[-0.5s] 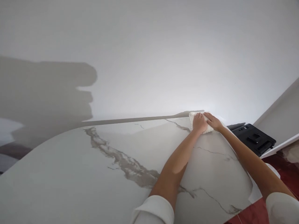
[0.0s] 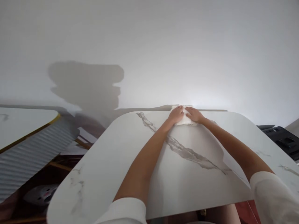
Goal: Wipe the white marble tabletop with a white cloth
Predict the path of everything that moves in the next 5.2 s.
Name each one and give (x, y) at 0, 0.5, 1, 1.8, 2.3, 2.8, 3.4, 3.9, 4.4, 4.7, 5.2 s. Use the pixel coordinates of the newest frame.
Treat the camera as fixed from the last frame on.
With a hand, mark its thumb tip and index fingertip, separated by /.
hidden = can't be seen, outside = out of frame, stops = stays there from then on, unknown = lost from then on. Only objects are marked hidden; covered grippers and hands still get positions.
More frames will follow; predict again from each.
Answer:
white cloth: (184, 116) (130, 119) (98, 165) (141, 136) (151, 116) (163, 125) (149, 179) (179, 151) (168, 120) (173, 114) (183, 125)
left hand: (182, 112)/(185, 109) (127, 114)/(131, 110) (91, 160)/(100, 145) (138, 131)/(140, 123) (148, 111)/(150, 108) (161, 121)/(164, 115) (144, 171)/(148, 153) (177, 146)/(179, 137) (163, 116)/(167, 112) (170, 110)/(172, 109) (181, 120)/(183, 115)
right hand: (187, 114)/(185, 108) (129, 118)/(132, 111) (89, 168)/(101, 147) (142, 131)/(141, 124) (151, 112)/(151, 109) (163, 123)/(166, 116) (147, 180)/(150, 157) (182, 150)/(179, 137) (168, 118)/(168, 112) (173, 112)/(173, 109) (185, 123)/(185, 116)

